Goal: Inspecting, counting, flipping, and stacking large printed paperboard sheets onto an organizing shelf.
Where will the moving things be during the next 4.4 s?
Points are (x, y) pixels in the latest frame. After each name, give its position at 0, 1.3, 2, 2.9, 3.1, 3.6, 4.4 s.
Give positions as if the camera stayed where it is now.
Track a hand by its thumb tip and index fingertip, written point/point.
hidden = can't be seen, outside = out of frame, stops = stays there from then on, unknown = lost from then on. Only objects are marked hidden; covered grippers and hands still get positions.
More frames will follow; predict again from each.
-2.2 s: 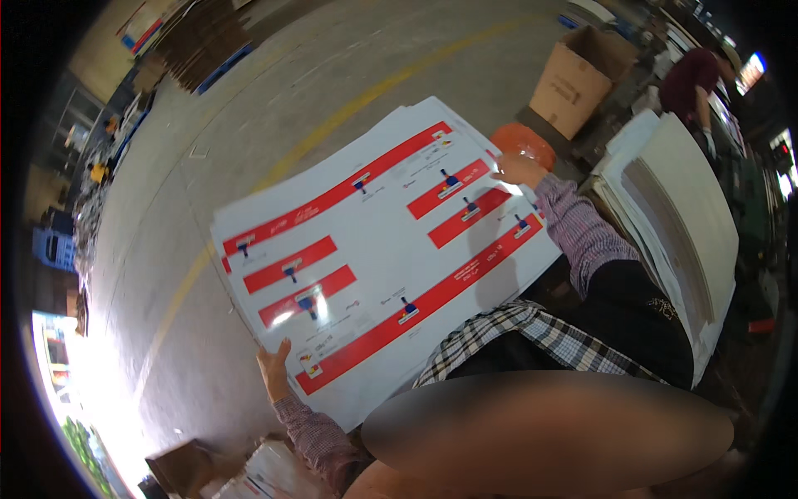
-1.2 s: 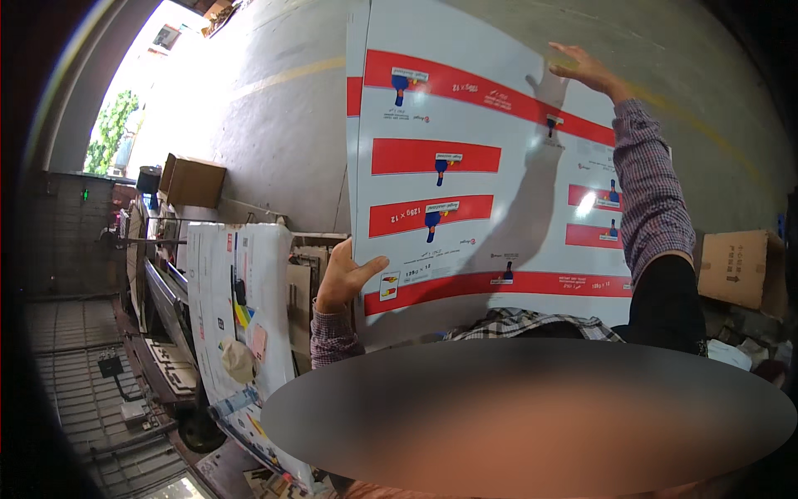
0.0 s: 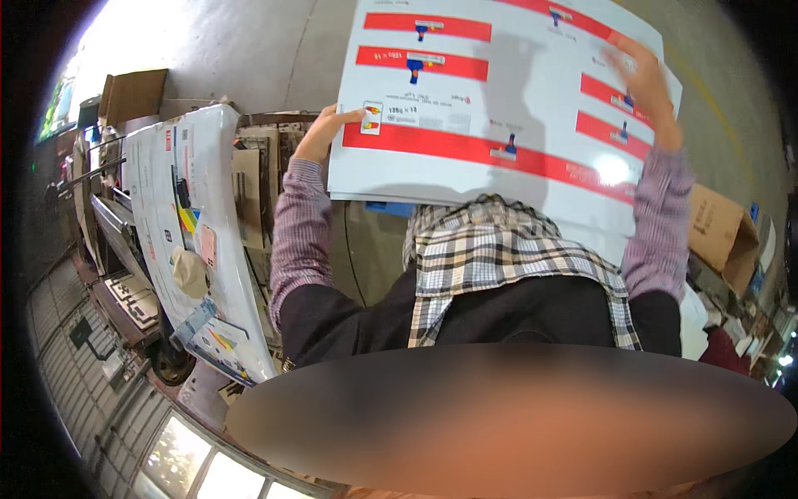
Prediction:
batch of red-and-white printed paperboard sheets: (530, 81) (523, 118) (497, 117) (527, 112) (551, 107) (551, 99) (528, 163)
left hand: (365, 116)/(366, 112) (476, 45)/(461, 16) (347, 57)/(323, 55) (373, 88)/(371, 93) (383, 124)/(380, 106) (351, 71)/(338, 47) (502, 59)/(485, 69)
right hand: (605, 60)/(613, 42) (611, 139)/(615, 109) (593, 133)/(605, 108) (568, 202)/(564, 168) (595, 29)/(613, 5) (627, 41)/(626, 25) (616, 137)/(619, 142)

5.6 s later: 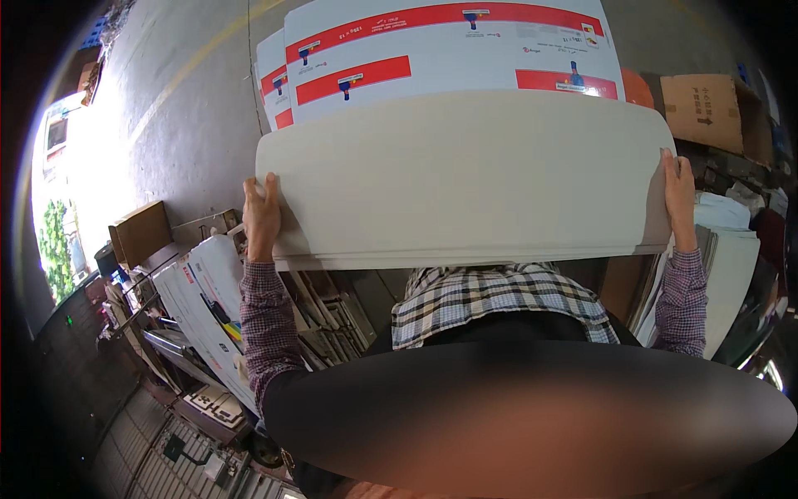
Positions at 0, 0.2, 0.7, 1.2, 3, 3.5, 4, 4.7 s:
batch of red-and-white printed paperboard sheets: (468, 175) (471, 153) outside (550, 139) (710, 325) (715, 319) (729, 310) (729, 310)
batch of red-and-white printed paperboard sheets: (455, 62) (455, 62) (455, 62) (455, 62) (455, 62) (455, 62) (455, 62) (485, 112)
left hand: (272, 176)/(254, 179) (258, 150)/(245, 144) (286, 56)/(271, 65) (246, 107)/(259, 112) (724, 232)/(725, 224) (723, 223)/(720, 222) (625, 165)/(632, 165) (308, 207)/(305, 205)
right hand: (668, 153)/(673, 160) (668, 115)/(672, 120) (613, 28)/(630, 45) (686, 150)/(690, 152) (637, 408)/(636, 409) (633, 407)/(630, 405) (657, 297)/(657, 291) (639, 162)/(648, 169)

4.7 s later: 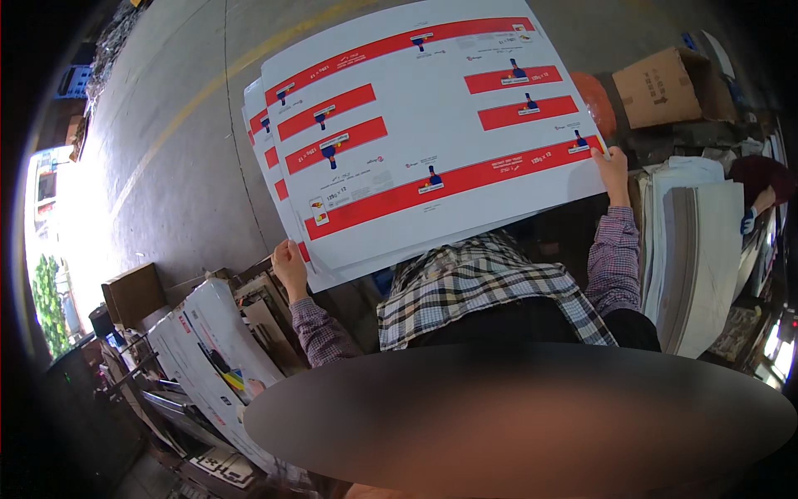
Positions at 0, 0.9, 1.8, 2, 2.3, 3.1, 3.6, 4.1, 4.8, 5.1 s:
batch of red-and-white printed paperboard sheets: (424, 115) (406, 118) (413, 113) (415, 109) (411, 107) (462, 177) (457, 183) (440, 188) (457, 149) (460, 148)
left hand: (289, 241)/(286, 241) (305, 243)/(291, 249) (432, 233)/(415, 207) (451, 229)/(425, 197) (428, 217)/(422, 193) (426, 175)/(416, 160) (402, 128)/(378, 111) (291, 190)/(262, 194) (324, 268)/(330, 267) (317, 231)/(322, 225)
right hand: (591, 147)/(602, 153) (570, 155)/(582, 161) (601, 126)/(593, 131) (617, 97)/(605, 104) (598, 112)/(592, 117) (586, 139)/(566, 137) (535, 115)/(529, 91) (525, 116)/(516, 78) (606, 230)/(564, 212) (561, 256)/(552, 230)

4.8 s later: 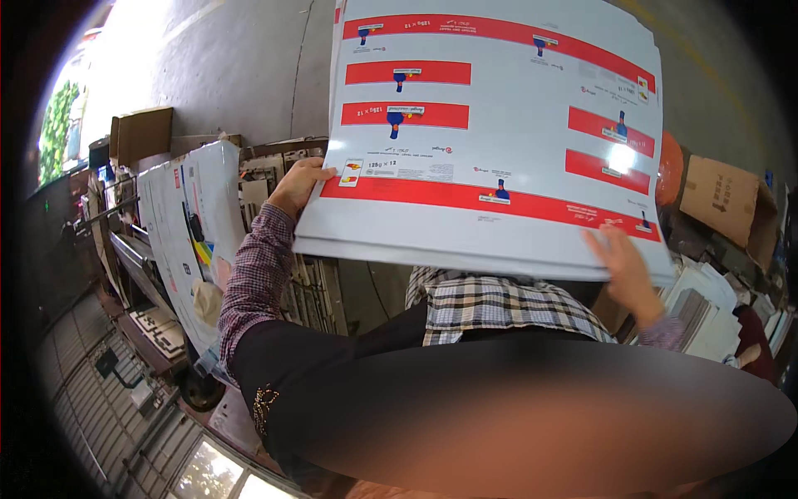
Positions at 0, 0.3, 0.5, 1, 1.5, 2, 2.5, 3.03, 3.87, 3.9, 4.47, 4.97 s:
batch of red-and-white printed paperboard sheets: (517, 119) (523, 121) (536, 118) (536, 90) (533, 94) (526, 159) (524, 143) (534, 130) (551, 134) (554, 133) (553, 90) outside
left hand: (334, 167)/(341, 168) (344, 128)/(352, 126) (355, 144)/(349, 122) (347, 167)/(345, 156) (321, 25)/(310, 30) (485, 75)/(462, 79) (483, 69)/(468, 79) (355, 77)/(351, 80) (321, 102)/(300, 118) (321, 103)/(300, 118) (319, 48)/(318, 53) (345, 20)/(330, 25)
right hand: (616, 271)/(589, 230) (563, 269)/(567, 241) (599, 82)/(593, 77) outside (587, 53)/(580, 29) (578, 189)/(589, 142) (594, 103)/(604, 110) (656, 140)/(657, 136) (699, 186)/(687, 190) (699, 189)/(687, 193) (691, 135)/(678, 140) (668, 81)/(665, 96)

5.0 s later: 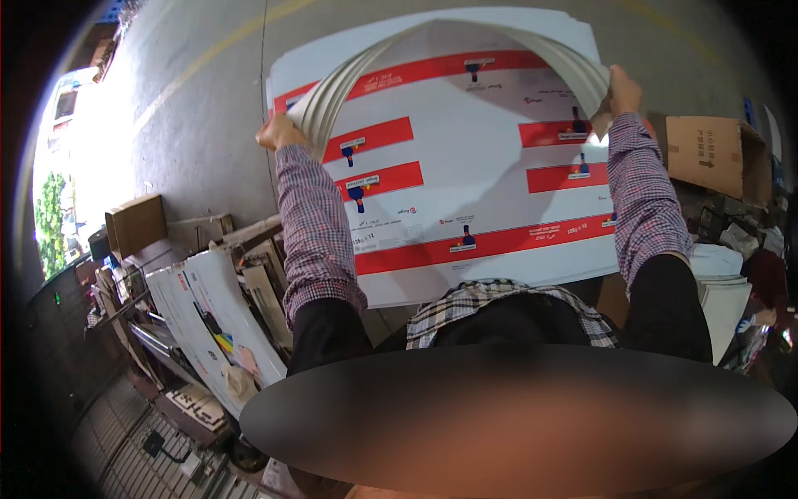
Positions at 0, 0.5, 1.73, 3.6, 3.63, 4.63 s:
batch of red-and-white printed paperboard sheets: (449, 31) (526, 254) (729, 357) (723, 301) stops
batch of red-and-white printed paperboard sheets: (468, 152) (468, 152) (468, 152) (468, 152) (468, 152) (474, 104)
left hand: (283, 114)/(272, 121) (250, 154)/(252, 134) (777, 237)/(774, 227) (526, 115)/(525, 110) (478, 95)/(474, 89) (327, 196)/(307, 194)
right hand: (614, 66)/(616, 81) (671, 267)/(657, 262) (652, 463)/(649, 463) (630, 254)/(630, 248) (621, 226)/(622, 221) (596, 174)/(598, 187)

